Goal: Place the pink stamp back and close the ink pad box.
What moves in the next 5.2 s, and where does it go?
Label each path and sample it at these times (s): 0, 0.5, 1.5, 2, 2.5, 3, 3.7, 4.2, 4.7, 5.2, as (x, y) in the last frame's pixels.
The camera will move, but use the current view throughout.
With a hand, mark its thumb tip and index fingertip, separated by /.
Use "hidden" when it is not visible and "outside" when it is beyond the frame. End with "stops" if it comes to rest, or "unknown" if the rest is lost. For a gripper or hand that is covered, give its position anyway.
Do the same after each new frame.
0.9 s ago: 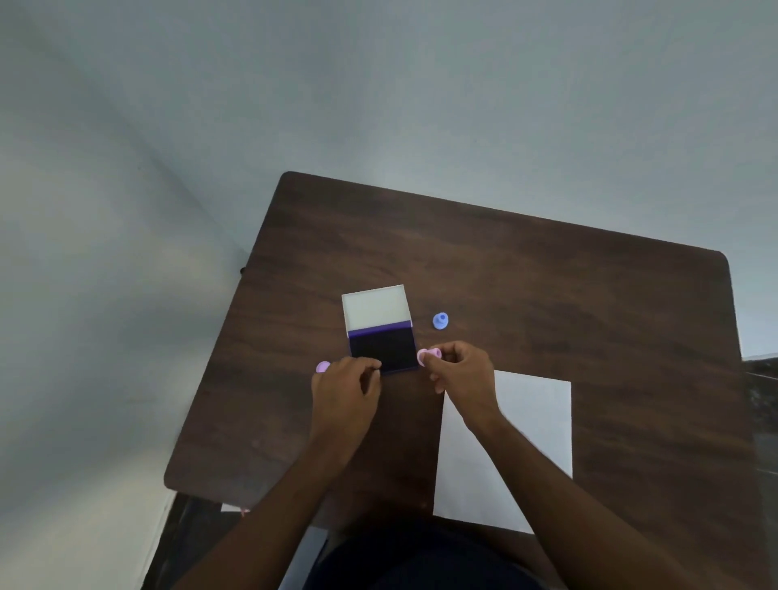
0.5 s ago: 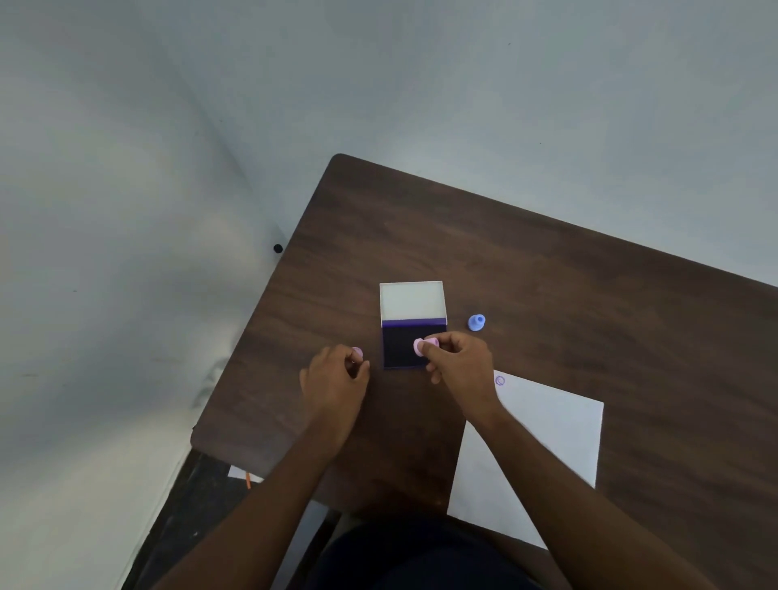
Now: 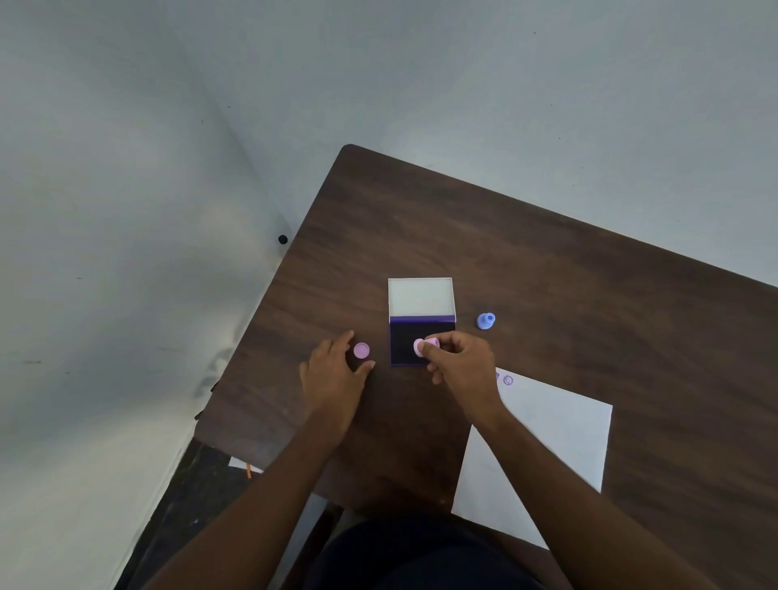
small pink stamp: (427, 346) (427, 345) (427, 348) (415, 351) (415, 348) (416, 347) (420, 347) (419, 347) (445, 350) (513, 337)
round pink stamp cap: (361, 350) (363, 352) (384, 344) (396, 344) (403, 345) (404, 347) (409, 345) (408, 347) (435, 349) (506, 333)
left hand: (371, 360)/(348, 333) (369, 353)/(362, 343) (385, 348)/(386, 332) (399, 350)/(396, 341) (406, 349)/(402, 342) (399, 344)/(399, 340) (405, 351)/(404, 335) (400, 346)/(401, 342) (424, 352)/(419, 341) (477, 344)/(472, 326)
right hand: (420, 340)/(427, 344) (421, 340)/(429, 345) (419, 342)/(425, 340) (413, 355)/(414, 338) (411, 352)/(414, 336) (411, 352)/(414, 336) (416, 352)/(418, 335) (414, 351)/(416, 335) (437, 344)/(443, 347) (505, 326)/(509, 333)

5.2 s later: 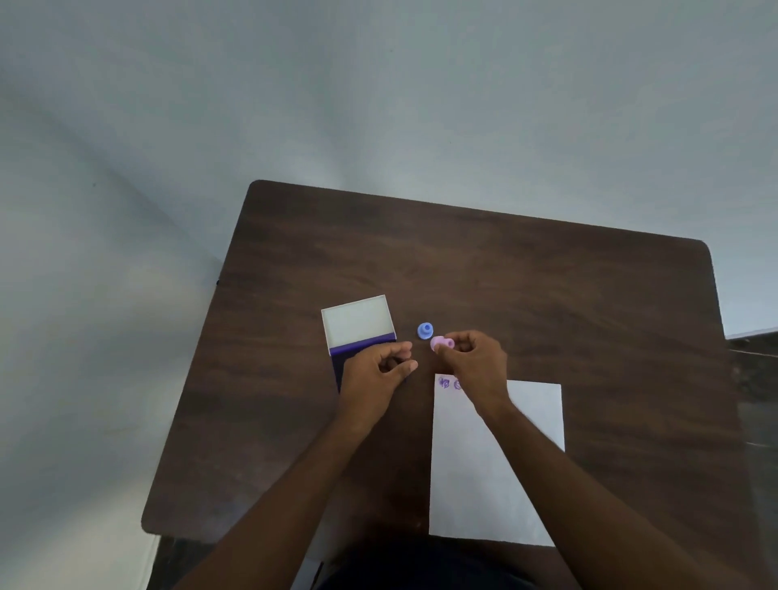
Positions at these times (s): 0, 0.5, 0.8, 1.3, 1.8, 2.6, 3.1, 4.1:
ink pad box with white hinged lid: (362, 342) (362, 342) (362, 342) (362, 342) (362, 346) (359, 346) (360, 353) (368, 368)
left hand: (411, 361)/(404, 343) (420, 370)/(414, 350) (415, 369)/(409, 350) (398, 362)/(392, 348) (316, 327)/(327, 327) (309, 321)/(321, 324) (300, 335)/(312, 337) (312, 366)/(323, 371)
right hand: (435, 336)/(443, 341) (434, 338)/(438, 351) (432, 348)/(437, 355) (436, 341)/(442, 337) (382, 335)/(384, 311) (390, 314)/(383, 303) (395, 316)/(389, 314) (405, 353)/(409, 354)

